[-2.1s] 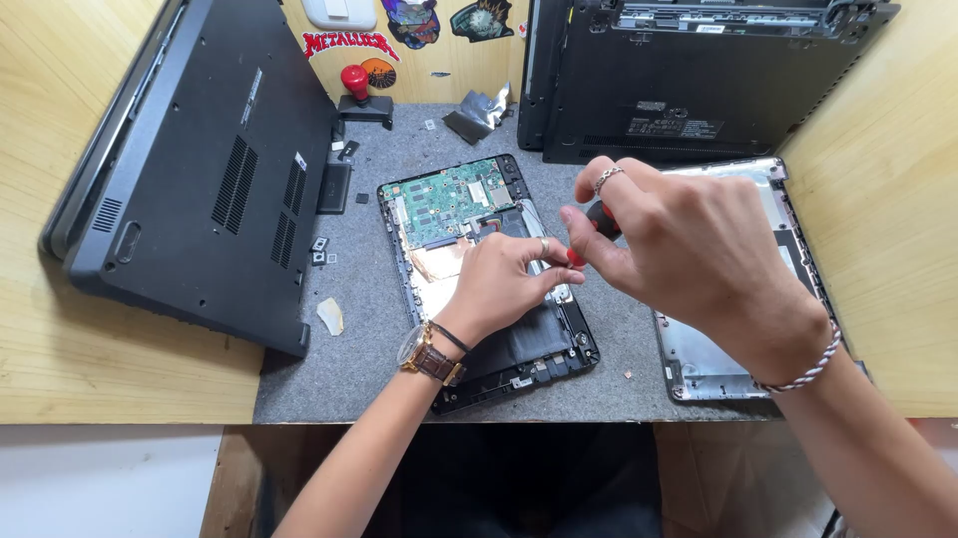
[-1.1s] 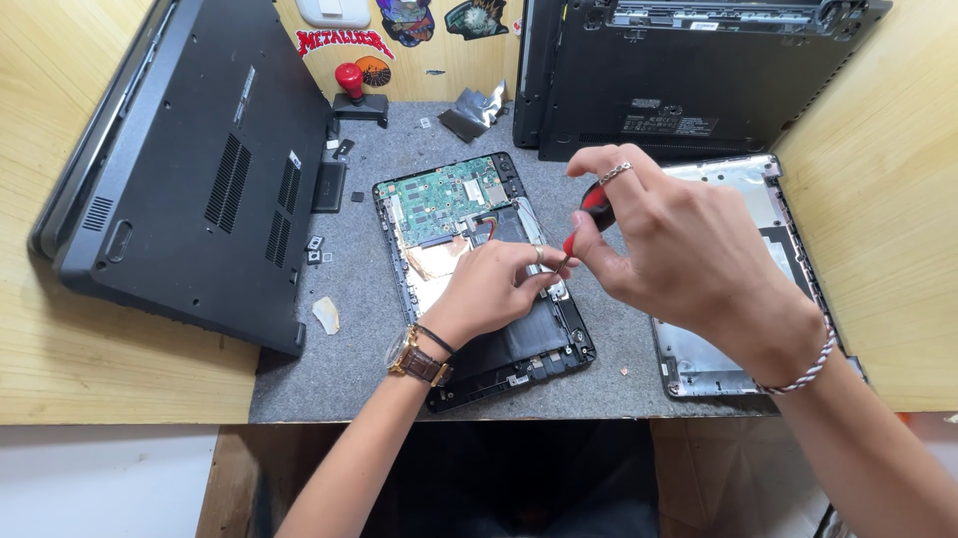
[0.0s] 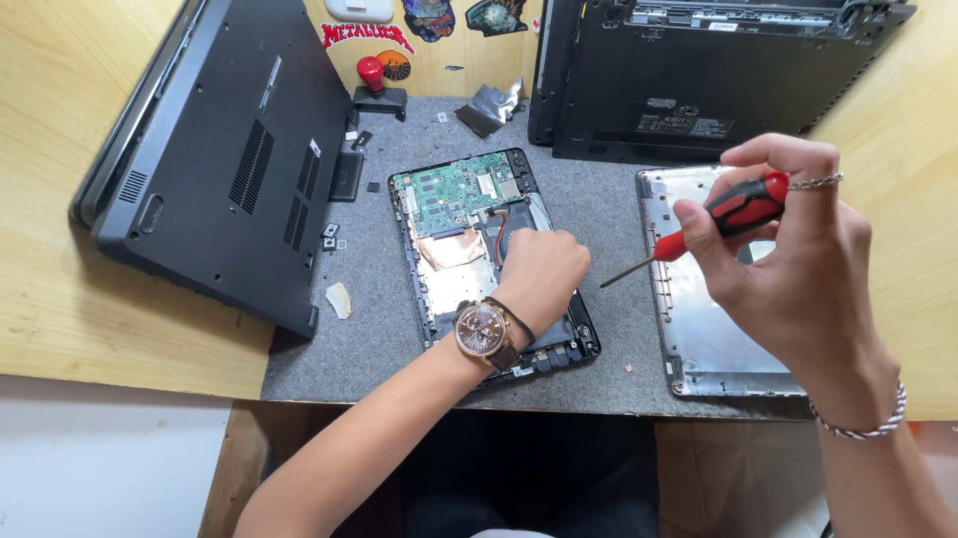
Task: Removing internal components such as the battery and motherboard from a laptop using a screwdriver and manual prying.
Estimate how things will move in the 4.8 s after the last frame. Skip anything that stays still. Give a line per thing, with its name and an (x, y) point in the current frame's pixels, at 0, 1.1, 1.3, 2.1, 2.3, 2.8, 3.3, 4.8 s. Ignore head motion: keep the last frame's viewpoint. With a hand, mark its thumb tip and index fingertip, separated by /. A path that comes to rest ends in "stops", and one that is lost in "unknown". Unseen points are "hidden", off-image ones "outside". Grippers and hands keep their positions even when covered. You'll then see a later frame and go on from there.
red and black screwdriver: (696, 235) (644, 238) (635, 238) (652, 234) (640, 247) (556, 343) (409, 137) (370, 189)
laptop bottom cover with silver lining: (733, 284) (733, 284) (733, 284) (733, 284) (733, 284) (733, 284) (733, 284) (645, 210)
left hand: (549, 272)/(560, 289) (511, 274)/(510, 277) (504, 277)/(503, 279) (503, 279)/(502, 280) (504, 279)/(501, 280) (529, 314)/(528, 316) (388, 171)/(396, 185) (627, 365)/(636, 289)
right hand: (679, 207)/(743, 164) (634, 216)/(686, 192) (629, 215)/(675, 194) (660, 197)/(711, 184) (641, 220)/(688, 208) (577, 372)/(617, 361) (810, 404)/(890, 406) (780, 317)/(792, 325)

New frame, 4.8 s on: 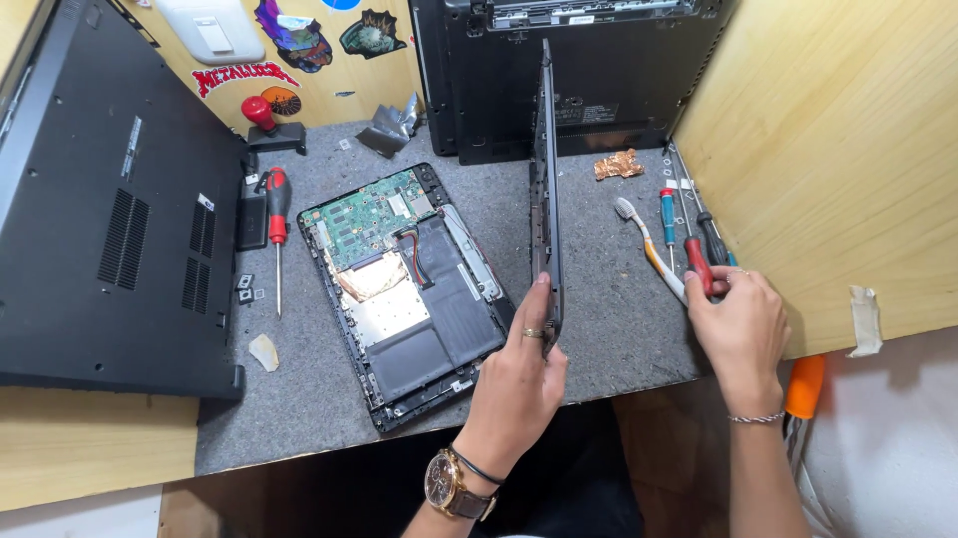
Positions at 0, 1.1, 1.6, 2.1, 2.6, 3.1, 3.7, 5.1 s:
long dark red screwdriver: (693, 247) (631, 321) (568, 279) (565, 281) (629, 284) (717, 308) (840, 367) (730, 389)
laptop bottom cover with silver lining: (546, 202) (653, 244) (632, 257) (632, 257) (632, 257) (632, 257) (632, 257) (643, 266)
left hand: (553, 354)/(544, 282) (621, 373)/(630, 342) (579, 379)/(575, 364) (581, 389)/(594, 368) (490, 315)/(471, 290) (511, 300)/(512, 298) (567, 259)/(574, 238) (536, 306)/(526, 300)
right hand: (692, 277)/(706, 282) (696, 336)/(709, 317) (610, 284)/(629, 262) (601, 288)/(625, 266) (699, 286)/(718, 266) (826, 323)/(812, 296) (951, 394)/(883, 379) (708, 346)/(705, 380)

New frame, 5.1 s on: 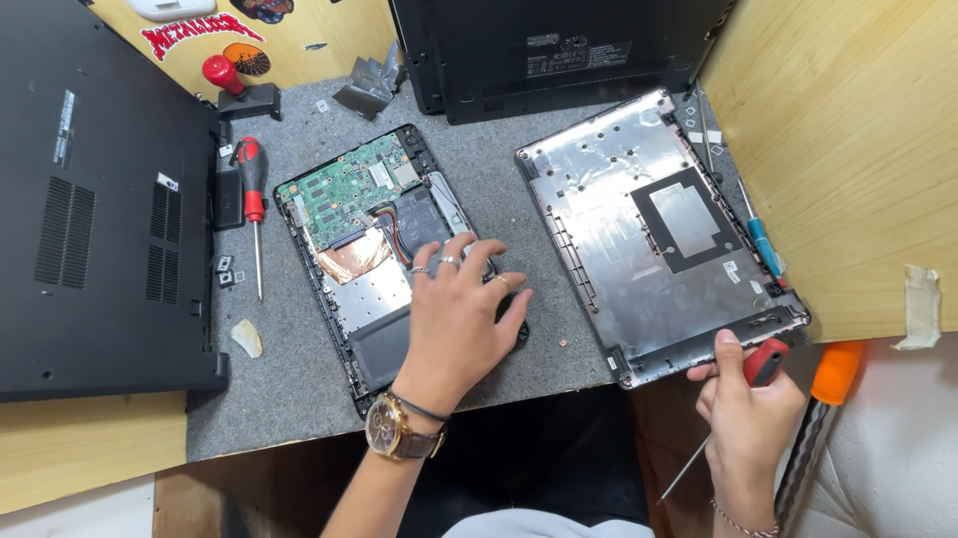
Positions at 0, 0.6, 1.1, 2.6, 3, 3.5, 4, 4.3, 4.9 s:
long dark red screwdriver: (748, 381) (654, 285) (595, 226) (638, 252) (713, 275) (560, 338) (542, 342) (509, 345) (490, 358)
black laptop battery: (419, 262) (419, 262) (419, 262) (419, 262) (419, 262) (419, 262) (419, 262) (415, 303) (395, 308)
left hand: (528, 293)/(517, 285) (532, 318)/(522, 293) (518, 218)/(509, 219) (600, 236)/(580, 229) (527, 235)/(532, 209) (433, 400)/(311, 310) (425, 399)/(339, 311) (413, 384)/(365, 326) (394, 386)/(344, 322)
right hand: (726, 332)/(720, 370) (611, 273)/(619, 250) (563, 228)/(544, 214) (630, 263)/(637, 258) (671, 248)/(684, 264) (517, 331)/(531, 292) (503, 336)/(512, 304) (476, 354)/(475, 303) (453, 369)/(454, 314)

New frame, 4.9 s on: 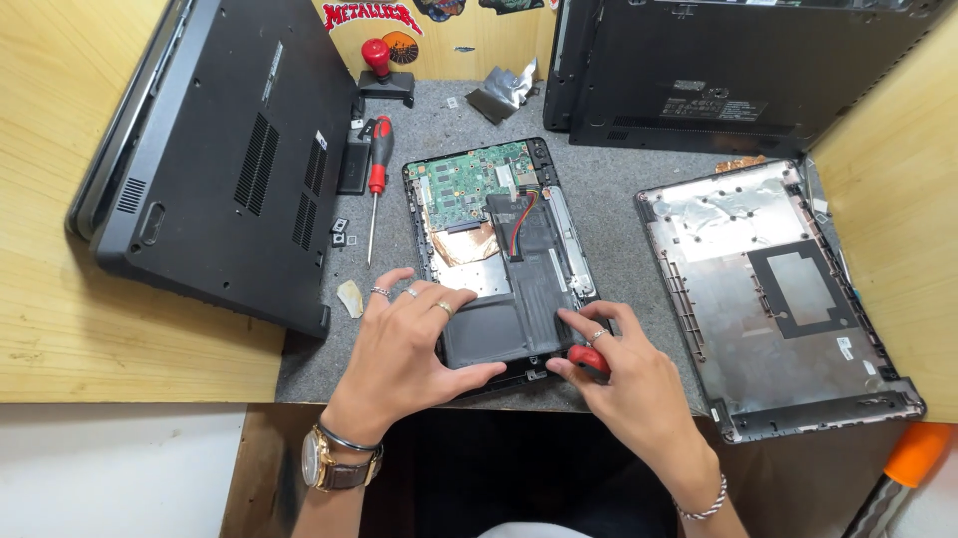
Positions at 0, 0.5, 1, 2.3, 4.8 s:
long dark red screwdriver: (591, 363) (606, 437) (894, 441) (594, 428) hidden
black laptop battery: (527, 296) (508, 386) (764, 360) (761, 275) (761, 275)
left hand: (503, 369)/(472, 299) (488, 489)/(443, 404) (614, 500)/(585, 415) (427, 150)/(429, 118) (559, 343)/(578, 364)
right hand: (553, 366)/(561, 316) (558, 409)/(564, 366) (830, 391)/(840, 374) (544, 401)/(593, 345) unknown

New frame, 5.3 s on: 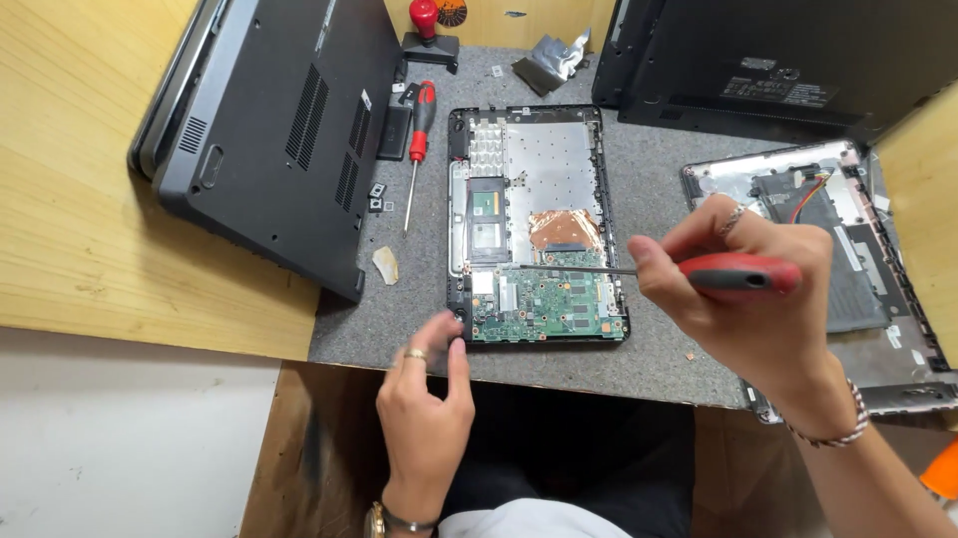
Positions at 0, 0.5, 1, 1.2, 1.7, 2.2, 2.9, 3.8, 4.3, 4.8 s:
long dark red screwdriver: (666, 272) (627, 256) (609, 256) (607, 256) (615, 257) (600, 239) (513, 202) (520, 210) (508, 210) (515, 208)
left hand: (465, 347)/(459, 319) (503, 337)/(470, 303) (494, 336)/(458, 307) (495, 337)/(459, 308) (494, 336)/(461, 308) (482, 308)/(471, 285) (511, 258)/(516, 262) (528, 271)/(513, 268) (517, 260)/(525, 264) (515, 261)/(524, 259)
right hand: (638, 243)/(665, 275) (604, 227)/(638, 267) (594, 226)/(627, 264) (591, 226)/(626, 265) (598, 226)/(634, 266) (582, 218)/(619, 250) (454, 194)/(522, 197) (464, 202)/(550, 183) (512, 191)/(505, 168) (514, 182)/(531, 176)

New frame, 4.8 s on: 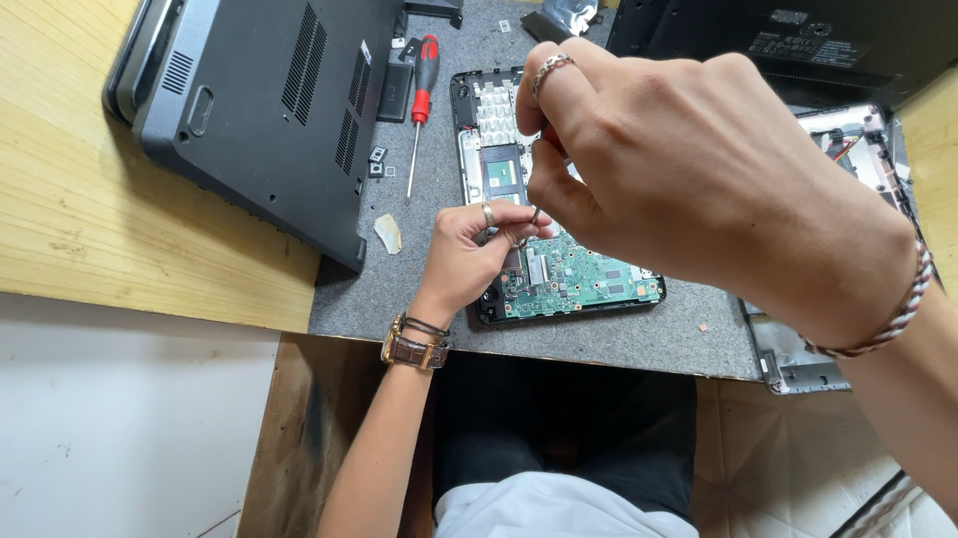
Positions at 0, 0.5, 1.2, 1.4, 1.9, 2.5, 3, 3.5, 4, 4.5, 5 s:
long dark red screwdriver: (548, 157) (555, 157) (548, 157) (549, 156) (551, 159) (546, 172) (548, 174) (549, 167) (545, 169) (615, 153) (796, 78)
left hand: (532, 225)/(542, 222) (535, 225)/(543, 223) (530, 222)/(538, 226) (530, 222)/(536, 228) (536, 222)/(539, 223) (537, 226)/(538, 224) (549, 231)/(533, 229) (556, 239)/(525, 235) (553, 242)/(521, 228) (528, 246)/(540, 221) (636, 193)/(630, 199)
right hand: (549, 127)/(566, 121) (555, 129)/(578, 120) (552, 122)/(562, 115) (550, 126)/(563, 116) (526, 112)/(573, 111) (526, 112)/(566, 115) (508, 145)/(588, 138) (526, 139)/(589, 131) (521, 173)/(527, 117) (624, 137)/(635, 76) (855, 34)/(834, 77)

